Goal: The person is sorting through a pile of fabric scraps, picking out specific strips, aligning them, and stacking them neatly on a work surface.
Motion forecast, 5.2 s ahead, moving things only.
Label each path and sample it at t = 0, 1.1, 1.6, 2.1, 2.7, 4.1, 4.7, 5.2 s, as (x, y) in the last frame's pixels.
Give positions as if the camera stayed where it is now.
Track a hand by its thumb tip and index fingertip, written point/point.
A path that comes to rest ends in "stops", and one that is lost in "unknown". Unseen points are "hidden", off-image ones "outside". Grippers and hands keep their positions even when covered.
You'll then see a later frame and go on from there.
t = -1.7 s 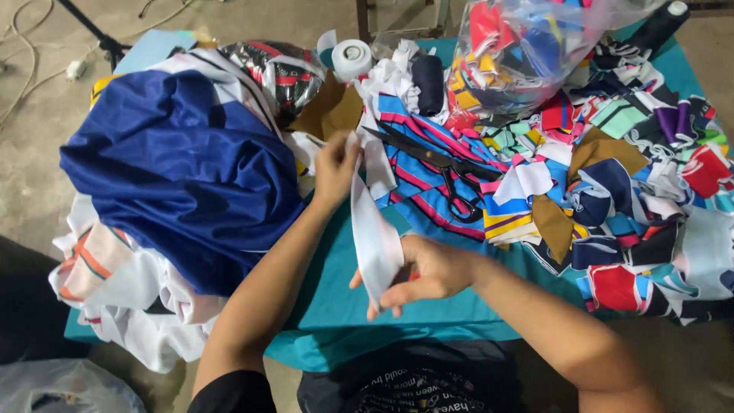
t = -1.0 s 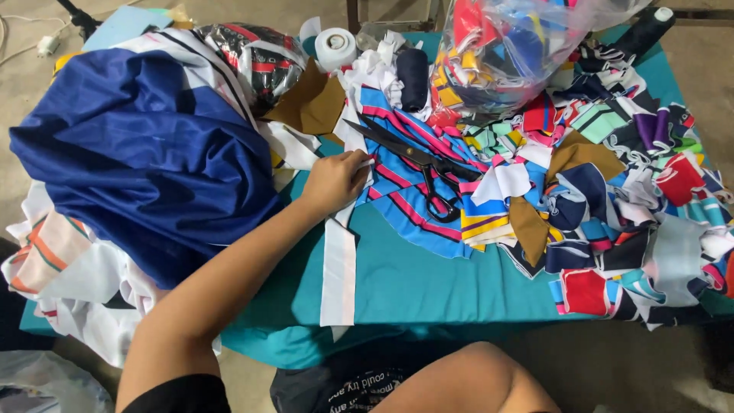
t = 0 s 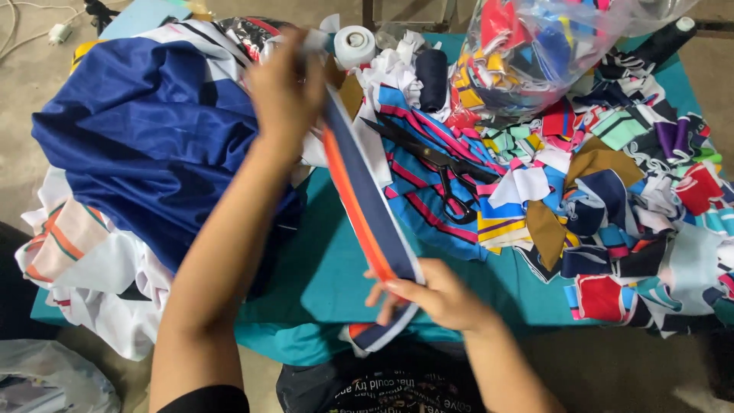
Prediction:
navy, orange and white striped fabric strip: (367, 212) (439, 158) (429, 128) (418, 171) (401, 156) (372, 150) (366, 154) (360, 150)
left hand: (314, 61)/(315, 43) (417, 214)/(408, 222) (409, 205)/(424, 178) (418, 174)/(423, 205) (405, 165)/(405, 178) (372, 145)/(366, 178) (361, 139)/(361, 152) (366, 138)/(355, 133)
right hand: (388, 283)/(368, 280) (451, 119)/(425, 99) (443, 70)/(409, 60) (416, 113)/(394, 127) (419, 126)/(424, 146) (374, 154)/(382, 150) (372, 169)/(379, 170) (368, 181)/(376, 155)

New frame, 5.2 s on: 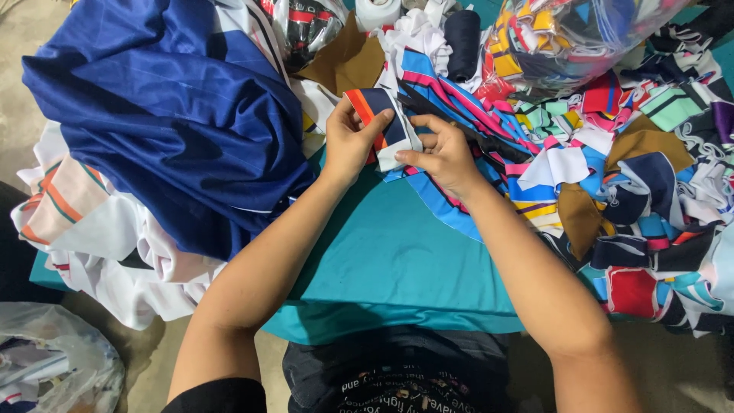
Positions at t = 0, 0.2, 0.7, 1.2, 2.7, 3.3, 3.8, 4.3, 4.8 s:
navy, orange and white striped fabric strip: (384, 124) (385, 125) (383, 127) (392, 146) (425, 131) (430, 124) (431, 129) (426, 126) (425, 124)
left hand: (392, 112)/(380, 105) (391, 113)/(375, 101) (386, 112)/(366, 92) (395, 124)/(350, 65) (379, 108)/(371, 91) (363, 105)/(361, 94) (356, 118)/(357, 112) (351, 118)/(356, 112) (345, 114)/(351, 109)
right hand: (391, 157)/(401, 130) (394, 155)/(397, 143) (395, 167)/(389, 151) (396, 177)/(390, 163) (473, 138)/(470, 146) (504, 136)/(505, 126) (509, 130)/(512, 121) (511, 121)/(514, 119) (517, 119)/(516, 114)

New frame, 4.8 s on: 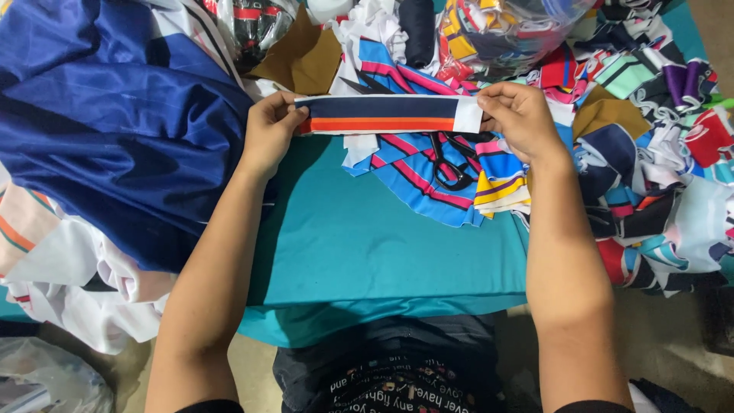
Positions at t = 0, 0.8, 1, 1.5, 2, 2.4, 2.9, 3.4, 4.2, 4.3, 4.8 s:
navy, orange and white striped fabric strip: (387, 114) (386, 119) (385, 119) (386, 116) (405, 114) (382, 133) (327, 145) (332, 138) (380, 136) (383, 139) (384, 131)
left hand: (305, 110)/(310, 104) (308, 111)/(312, 109) (308, 112)/(312, 108) (307, 110)/(310, 108) (326, 132)/(327, 114) (334, 138)/(335, 136) (328, 130)/(337, 133) (322, 128)/(327, 129) (333, 127)/(340, 125) (338, 130)/(342, 130) (336, 120)/(341, 118)
right hand: (477, 100)/(476, 95) (474, 97)/(479, 94) (474, 101)/(463, 102) (467, 103)/(481, 81) (495, 88)/(503, 80) (423, 85)/(425, 78) (325, 135)/(318, 134) (338, 126)/(326, 110) (410, 141)/(407, 131) (414, 139)/(412, 128) (417, 128)/(413, 119)

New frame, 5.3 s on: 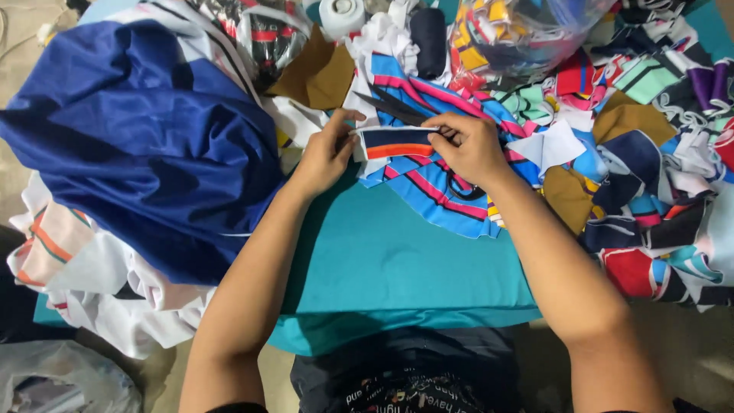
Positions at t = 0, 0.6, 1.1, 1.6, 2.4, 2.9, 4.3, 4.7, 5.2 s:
navy, orange and white striped fabric strip: (396, 142) (393, 144) (400, 155) (360, 171) (382, 169) (377, 181) (387, 167) stops
left hand: (355, 141)/(361, 125) (354, 147)/(359, 141) (378, 160)/(378, 160) (365, 155)/(372, 160) (378, 175)/(374, 168) (379, 154)/(380, 149) (383, 155)/(383, 156) (384, 159)/(381, 155) (384, 161)/(383, 153)
right hand: (432, 140)/(423, 130) (427, 136)/(424, 125) (430, 135)/(427, 128) (378, 154)/(368, 151) (398, 167)/(386, 165) (378, 174)/(384, 171) (392, 157)/(393, 147) stops

